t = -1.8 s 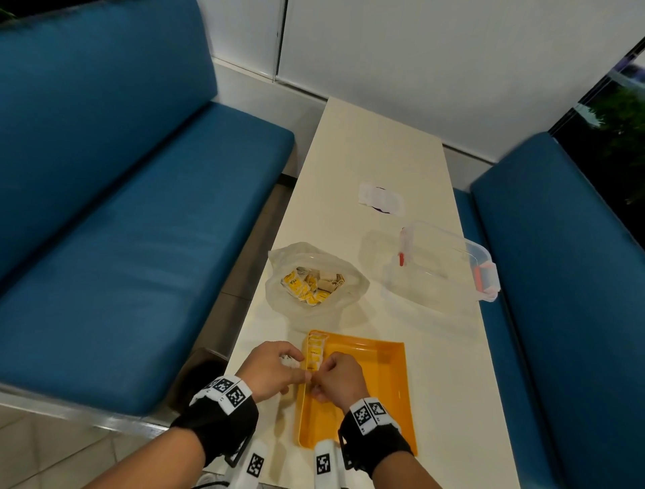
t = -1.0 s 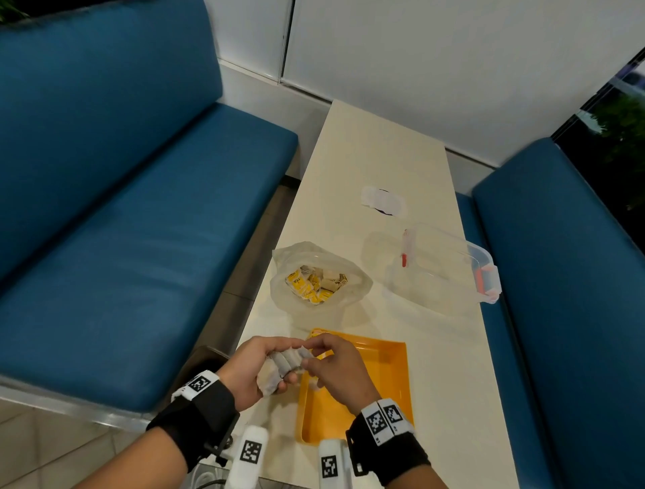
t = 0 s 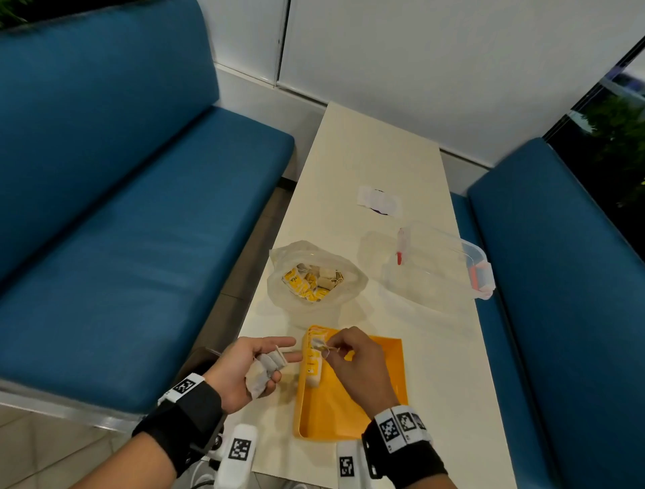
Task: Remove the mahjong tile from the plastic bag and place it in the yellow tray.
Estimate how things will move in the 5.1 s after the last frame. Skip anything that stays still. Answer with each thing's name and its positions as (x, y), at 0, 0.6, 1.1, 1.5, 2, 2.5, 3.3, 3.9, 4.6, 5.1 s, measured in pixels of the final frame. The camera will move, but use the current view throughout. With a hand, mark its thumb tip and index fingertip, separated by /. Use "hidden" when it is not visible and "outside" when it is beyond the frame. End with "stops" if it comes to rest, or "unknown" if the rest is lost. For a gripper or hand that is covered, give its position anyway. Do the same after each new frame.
small bunch of tea bags: (264, 371) (297, 344) (286, 342) (291, 357) (292, 359) (273, 353) (281, 347) (282, 351) (283, 355) (286, 360)
yellow-tagged tea bag: (319, 346) (325, 348) (328, 362) (315, 382) (313, 382) hidden hidden hidden hidden hidden
yellow-tagged tea bag: hidden hidden hidden hidden hidden hidden (298, 336) (311, 331) (331, 364) (316, 392)
left hand: (275, 350)/(297, 345) (328, 356)/(326, 345) (311, 346)/(306, 345) (312, 368)/(302, 347) (312, 369)/(305, 352) (283, 320)/(294, 329) (298, 320)/(306, 321) (299, 338)/(301, 330) (313, 362)/(299, 363) (311, 367)/(301, 364)
right hand: (322, 351)/(329, 350) (326, 354)/(335, 349) (333, 357)/(339, 358) (316, 381)/(321, 375) (318, 381)/(323, 371) (289, 367)/(286, 345) (302, 338)/(303, 339) (318, 336)/(324, 334) (336, 356)/(340, 355) (313, 384)/(318, 380)

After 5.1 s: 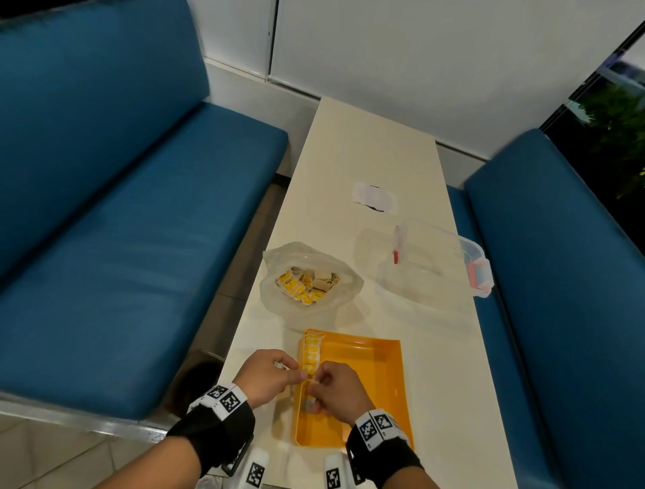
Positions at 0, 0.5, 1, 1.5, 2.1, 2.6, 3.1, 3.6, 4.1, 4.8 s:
small bunch of tea bags: (281, 366) (281, 367) (276, 358) (286, 349) (284, 339) (280, 335) (277, 345) (296, 348) (306, 353) (308, 350)
yellow-tagged tea bag: hidden hidden hidden hidden (303, 332) (308, 350) (330, 350) (317, 398) (311, 405) (309, 404)
left hand: (307, 373)/(297, 370) (308, 373)/(298, 373) (271, 318)/(297, 342) (284, 326)/(307, 336) (293, 332)/(302, 332) (283, 324)/(289, 326) (281, 338)/(287, 342) (300, 343)/(305, 348) (309, 349)/(311, 354) (306, 336)/(318, 346)
right hand: (310, 389)/(314, 386) (308, 387)/(313, 380) (279, 383)/(281, 359) (302, 342)/(297, 342) (306, 334)/(306, 332) (317, 343)/(310, 339) (341, 343)/(342, 345) (324, 384)/(326, 385) (312, 395)/(315, 387) (318, 353)/(322, 348)

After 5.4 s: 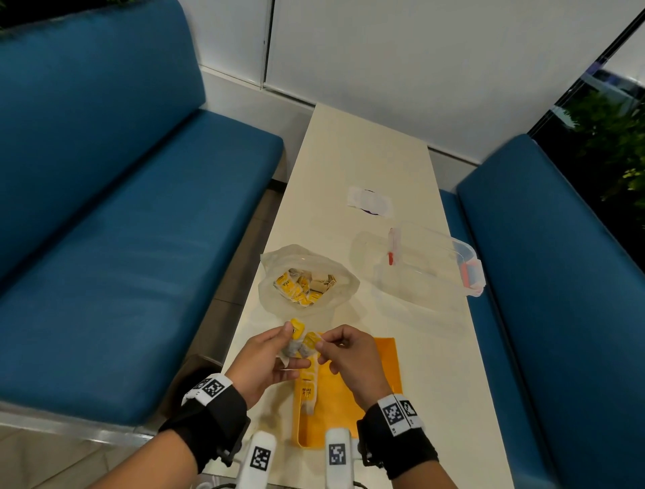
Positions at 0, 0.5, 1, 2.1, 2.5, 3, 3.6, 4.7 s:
small bunch of tea bags: (294, 340) (282, 336) (297, 341) (308, 352) (309, 363) hidden hidden hidden
yellow-tagged tea bag: (311, 342) (326, 355) (324, 397) (311, 412) (307, 414) (307, 414) hidden hidden
yellow-tagged tea bag: hidden hidden hidden hidden (320, 345) (325, 344) (309, 415) (307, 423)
left hand: (291, 324)/(305, 331) (278, 324)/(293, 330) (293, 327)/(304, 335) (304, 337)/(314, 347) (316, 338)/(328, 351) (299, 349)/(304, 349) (306, 381)/(296, 371) (275, 328)/(298, 349)
right hand: (318, 343)/(323, 344) (338, 356)/(341, 352) (331, 384)/(334, 384) (322, 390)/(317, 380) (319, 341)/(322, 344) (326, 342)/(331, 347) (312, 410)/(312, 404) (286, 361)/(281, 360)

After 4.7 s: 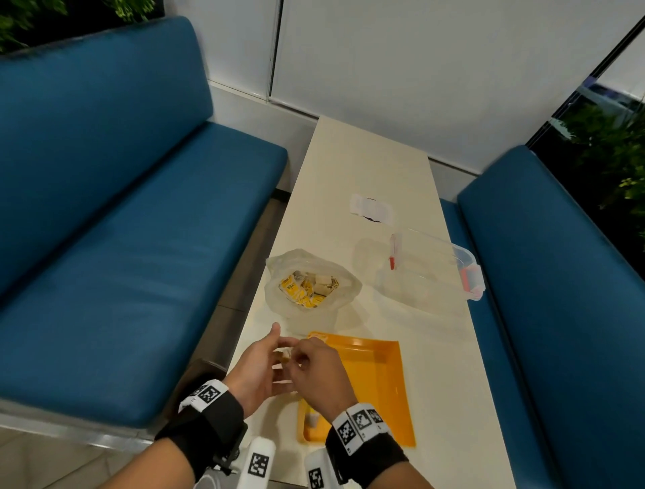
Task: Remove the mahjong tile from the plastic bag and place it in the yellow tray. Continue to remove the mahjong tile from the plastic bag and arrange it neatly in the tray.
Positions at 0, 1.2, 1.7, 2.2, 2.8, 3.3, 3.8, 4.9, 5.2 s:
translucent plastic bag: (311, 287) (311, 287) (311, 287) (311, 287) (291, 267) (290, 273) (292, 276) (322, 279) (302, 287)
yellow-tagged tea bag: (288, 356) (323, 411) (312, 427) stops
large bunch of tea bags: hidden hidden hidden hidden hidden hidden hidden (316, 275) (306, 288)
left hand: (280, 327)/(302, 348) (307, 369)/(299, 361) (313, 388)/(308, 357) (319, 323)/(318, 319) (307, 287)/(301, 283) (300, 296)/(298, 276) (288, 297)/(290, 272) (317, 285)/(325, 273) (315, 286)/(319, 276)
right hand: (291, 359)/(286, 357) (327, 401)/(329, 400) (317, 411)/(317, 406) (344, 323)/(360, 324) (335, 282)/(331, 286) (336, 288)/(333, 291) (337, 290)/(335, 293) (371, 283)/(369, 286) (358, 280)/(367, 267)

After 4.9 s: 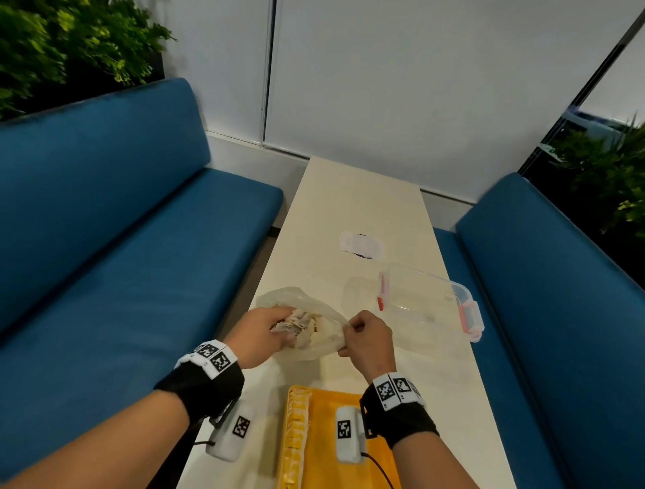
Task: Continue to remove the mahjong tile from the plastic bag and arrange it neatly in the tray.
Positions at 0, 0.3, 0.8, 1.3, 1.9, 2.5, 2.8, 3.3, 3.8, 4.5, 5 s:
translucent plastic bag: (305, 325) (280, 338) stops
large bunch of tea bags: (292, 324) (278, 340) (270, 392) (246, 423) (233, 440) (235, 447) (249, 443) (256, 442) (256, 439) (254, 449) (251, 443)
yellow-tagged tea bag: hidden hidden hidden hidden (300, 424) (300, 474) outside outside outside outside outside
yellow-tagged tea bag: hidden hidden hidden hidden hidden hidden hidden hidden hidden (279, 404) (283, 391)
left hand: (293, 335)/(302, 321) (287, 338)/(293, 326) (276, 382)/(289, 369) (256, 380)/(269, 385) (246, 400)/(260, 401) (248, 406)/(261, 411) (261, 405)/(272, 410) (268, 402)/(278, 412) (267, 403)/(279, 410) (273, 411)/(286, 420) (266, 406)/(279, 415)
right hand: (352, 330)/(350, 334) (335, 328)/(344, 314) (289, 396)/(284, 374) (273, 414)/(266, 407) (314, 412)/(310, 412) (317, 451)/(315, 451) (306, 485)/(297, 481) outside/(301, 476) outside/(296, 468) (291, 401)/(277, 396) (303, 387)/(296, 386)

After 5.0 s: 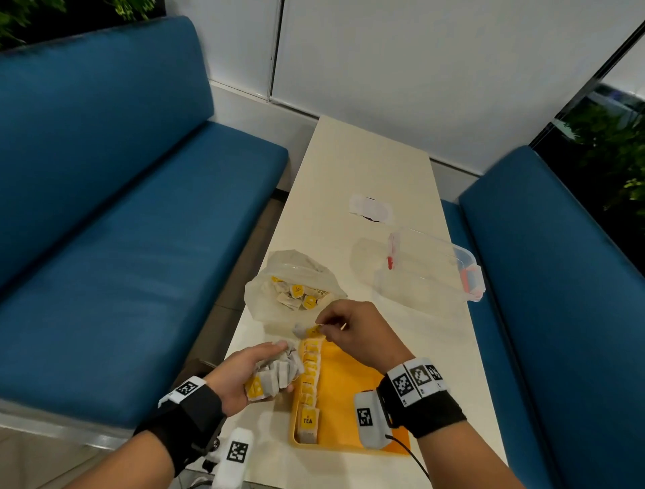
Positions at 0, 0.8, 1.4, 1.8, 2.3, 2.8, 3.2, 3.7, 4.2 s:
large bunch of tea bags: (274, 374) (283, 346) (287, 351) (287, 351) (273, 352) (259, 351) (251, 355) (243, 345) (263, 352)
yellow-tagged tea bag: (305, 331) (332, 352) (327, 348) stops
yellow-tagged tea bag: hidden hidden hidden hidden (292, 377) (292, 377) (288, 364) (284, 346) (345, 337)
left hand: (288, 344)/(298, 353) (310, 365)/(296, 348) (309, 370)/(299, 351) (311, 369)/(299, 351) (294, 343)/(294, 331) (276, 337)/(279, 328) (269, 341)/(274, 333) (260, 329)/(263, 322) (282, 340)/(284, 332)
right hand: (324, 328)/(317, 326) (346, 347)/(337, 349) (335, 341)/(332, 342) (334, 339)/(334, 338) (330, 339)/(329, 329) (292, 375)/(301, 355) (288, 368)/(292, 357) (295, 347)/(292, 347) (351, 334)/(354, 338)

